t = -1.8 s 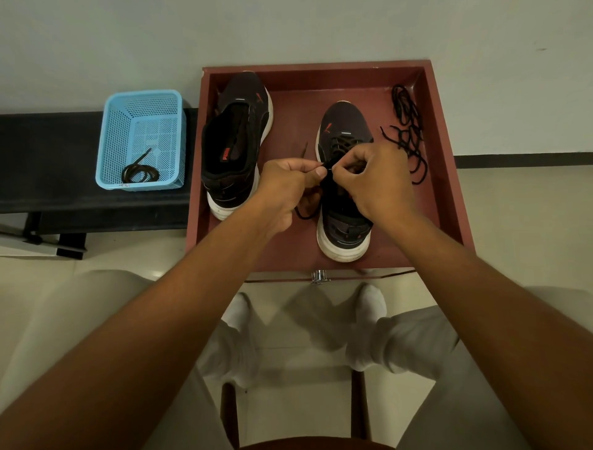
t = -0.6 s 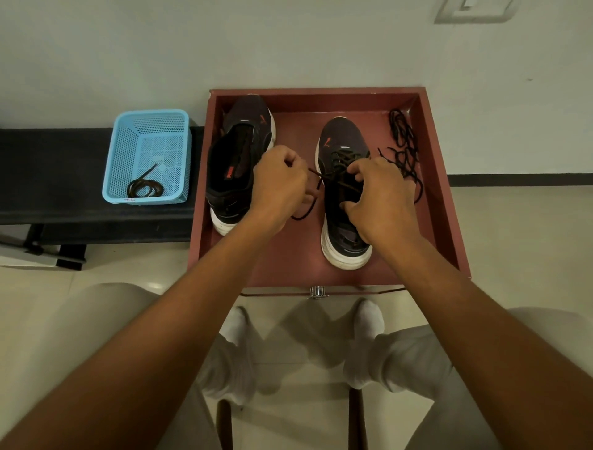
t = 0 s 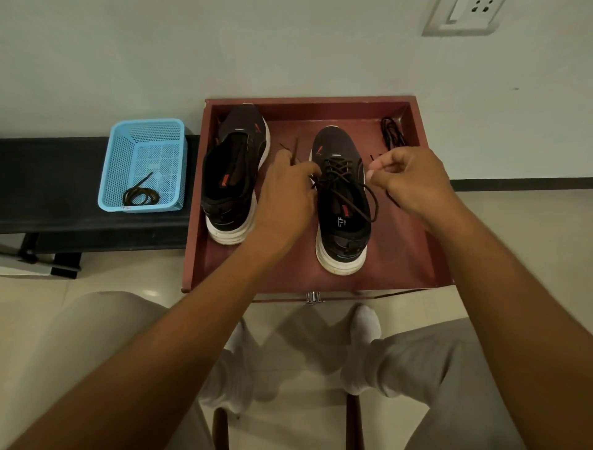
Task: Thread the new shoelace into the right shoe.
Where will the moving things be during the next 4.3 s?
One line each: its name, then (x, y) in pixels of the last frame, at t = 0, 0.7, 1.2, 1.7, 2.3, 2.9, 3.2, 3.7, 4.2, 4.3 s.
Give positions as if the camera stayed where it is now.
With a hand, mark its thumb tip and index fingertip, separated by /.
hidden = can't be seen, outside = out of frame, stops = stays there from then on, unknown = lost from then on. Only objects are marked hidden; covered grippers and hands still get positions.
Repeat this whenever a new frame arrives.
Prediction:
brown shoelace: (343, 184) (332, 180) (337, 181) (326, 176) (316, 169) (344, 178) (346, 176) stops
left hand: (310, 188)/(317, 168) (293, 174)/(293, 171) (312, 179)/(317, 182) (275, 159)/(278, 156) (247, 80)/(267, 82) (344, 180)/(351, 176) (347, 186)/(344, 185) (347, 189)/(340, 193) (351, 189)/(345, 191) (351, 190)/(346, 188)
right hand: (368, 173)/(368, 170) (355, 179)/(367, 178) (352, 208)/(365, 210) (355, 209)/(370, 213) (351, 195)/(358, 195) (360, 195)/(361, 190) (363, 196)/(362, 190) (358, 195)/(356, 190) (369, 191)/(359, 192) (367, 192)/(359, 193)

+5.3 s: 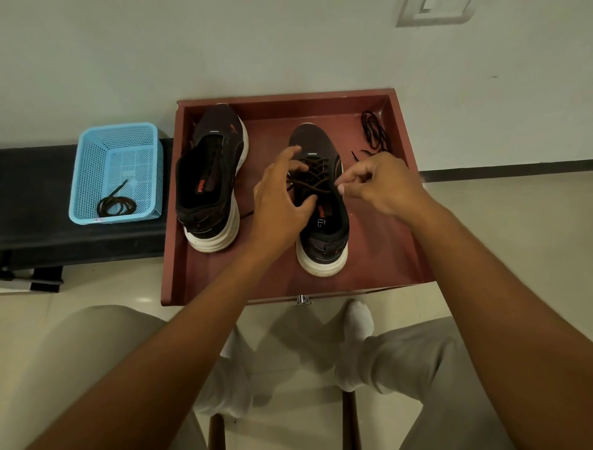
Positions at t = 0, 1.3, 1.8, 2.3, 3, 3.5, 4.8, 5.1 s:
brown shoelace: (317, 181) (328, 179) (314, 175) (310, 176) (307, 176) stops
left hand: (315, 198)/(299, 150) (314, 195)/(297, 175) (308, 181)/(309, 186) (297, 181)/(305, 194) (302, 180)/(301, 199) (282, 175)/(294, 178) (284, 160)/(283, 174) (293, 174)/(288, 188)
right hand: (341, 188)/(338, 185) (361, 187)/(354, 186) (317, 180)/(317, 179) (318, 175)/(319, 185) stops

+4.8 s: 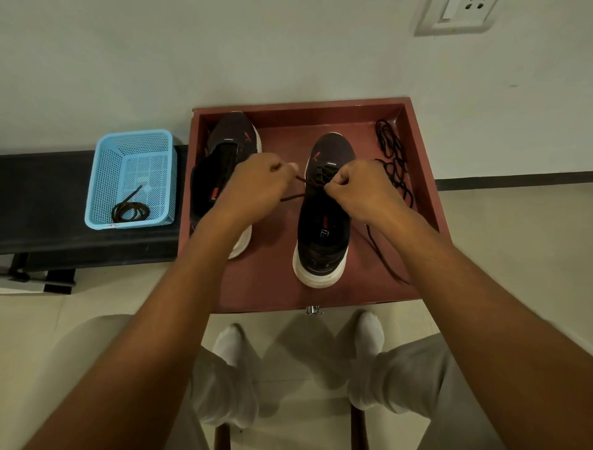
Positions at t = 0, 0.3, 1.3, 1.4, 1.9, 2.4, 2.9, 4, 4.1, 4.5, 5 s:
brown shoelace: (317, 182) (321, 180) (330, 187) (332, 188) (333, 191) (333, 184) (343, 172) (344, 147) (343, 145) (339, 144) (348, 143)
left hand: (299, 169)/(298, 183) (307, 183)/(302, 198) (305, 186)/(306, 196) (298, 186)/(300, 196) (289, 190)/(292, 202) (297, 167)/(311, 176) (321, 149)/(321, 160) (322, 43)/(334, 40) (326, 54)/(334, 44) (343, 74)/(328, 57) (339, 91)/(330, 84)
right hand: (331, 185)/(337, 197) (330, 185)/(336, 198) (349, 206)/(350, 206) (356, 208)/(358, 207) (368, 211)/(367, 218) (377, 178)/(354, 182) (370, 136)/(360, 149) (371, 66)/(371, 59) (373, 66)/(370, 59) (345, 77)/(338, 78) (353, 64)/(340, 82)

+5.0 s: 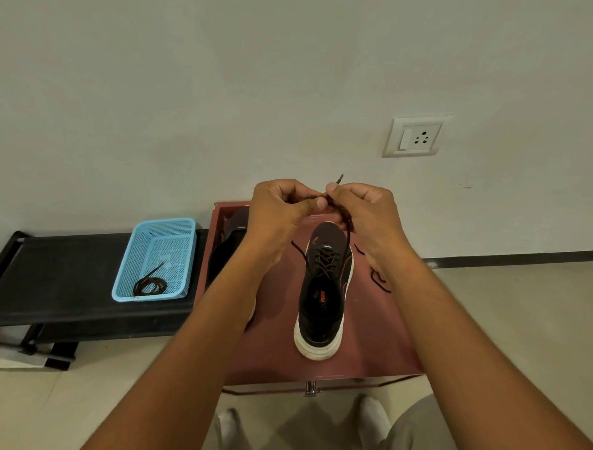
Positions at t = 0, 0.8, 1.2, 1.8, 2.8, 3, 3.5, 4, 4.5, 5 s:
brown shoelace: (332, 238) (326, 248) (318, 245) (322, 248) (322, 255) (323, 259) (322, 257) (325, 262) (319, 256) (317, 248)
left hand: (323, 204)/(317, 198) (308, 215)/(310, 218) (304, 221)/(304, 218) (249, 222)/(250, 221) (299, 253)/(300, 258) (298, 259)/(297, 265) (309, 249)/(300, 265) (307, 251)/(303, 263) (301, 248)/(303, 263) (296, 246)/(309, 250)
right hand: (332, 187)/(324, 197) (335, 215)/(331, 214) (314, 234)/(312, 217) (381, 230)/(381, 234) (350, 266)/(347, 270) (365, 281)/(367, 281) (331, 267)/(333, 271) (343, 270)/(347, 277) (342, 256)/(334, 265) (338, 249)/(328, 246)

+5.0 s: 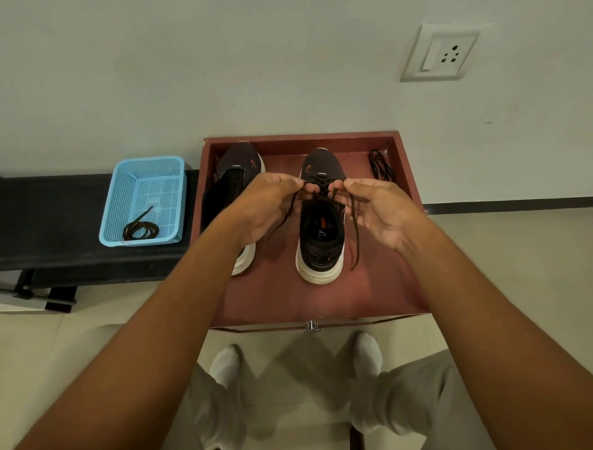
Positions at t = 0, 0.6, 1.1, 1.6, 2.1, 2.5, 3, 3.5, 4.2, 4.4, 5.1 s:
brown shoelace: (322, 187) (323, 187) (324, 190) (324, 184) (324, 185) (328, 190) (328, 194) (321, 198) (317, 198) (318, 205) (319, 205)
left hand: (299, 185)/(314, 190) (307, 181)/(315, 179) (309, 185)/(304, 180) (312, 188)/(315, 181) (317, 190)/(318, 181) (319, 193)/(320, 189) (318, 193)/(324, 194) (310, 198)/(316, 195) (300, 202)/(303, 197) (294, 213)/(298, 210) (289, 215)/(295, 209)
right hand: (346, 188)/(334, 185) (339, 186)/(333, 182) (337, 189)/(337, 182) (335, 188)/(331, 183) (326, 181)/(323, 187) (330, 182)/(330, 189) (330, 192)/(328, 187) (337, 202)/(321, 193) (333, 199)/(332, 199) (346, 206)/(344, 208) (351, 205)/(345, 215)

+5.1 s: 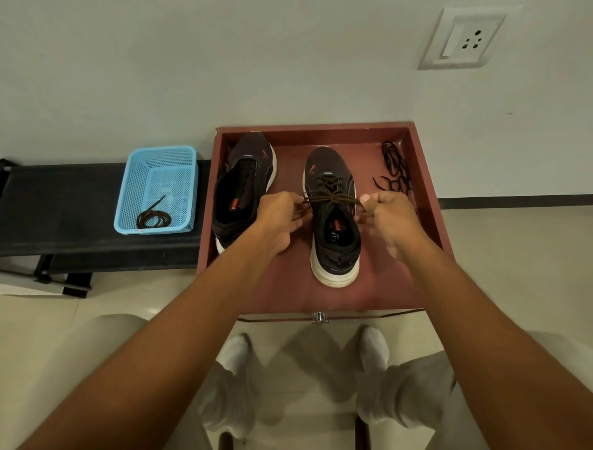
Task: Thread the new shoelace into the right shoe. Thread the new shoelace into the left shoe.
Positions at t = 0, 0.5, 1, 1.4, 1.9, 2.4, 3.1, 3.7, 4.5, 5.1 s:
dark sneaker with white sole (right foot): (333, 216) (333, 216) (347, 213) (358, 213) (359, 214) (357, 207) stops
dark sneaker with white sole (left foot): (243, 192) (243, 192) (243, 192) (243, 192) (243, 192) (235, 200) (251, 201) (287, 233) stops
brown shoelace: (332, 196) (335, 197) (358, 190) stops
left hand: (301, 206)/(306, 201) (317, 211)/(322, 209) (337, 215)/(336, 206) (349, 216)/(347, 204) (299, 170)/(288, 161) (211, 168)/(202, 154) (235, 184)/(235, 192) (271, 219)/(272, 223) (183, 187)/(153, 165) (135, 221)/(100, 194)
right hand: (364, 197)/(357, 206) (344, 222)/(352, 205) (366, 217)/(364, 210) (378, 218)/(376, 208) (333, 172)/(346, 147) (250, 168)/(263, 143) (271, 186)/(275, 173) (304, 223)/(309, 204) (213, 190)/(227, 159) (144, 212)/(148, 188)

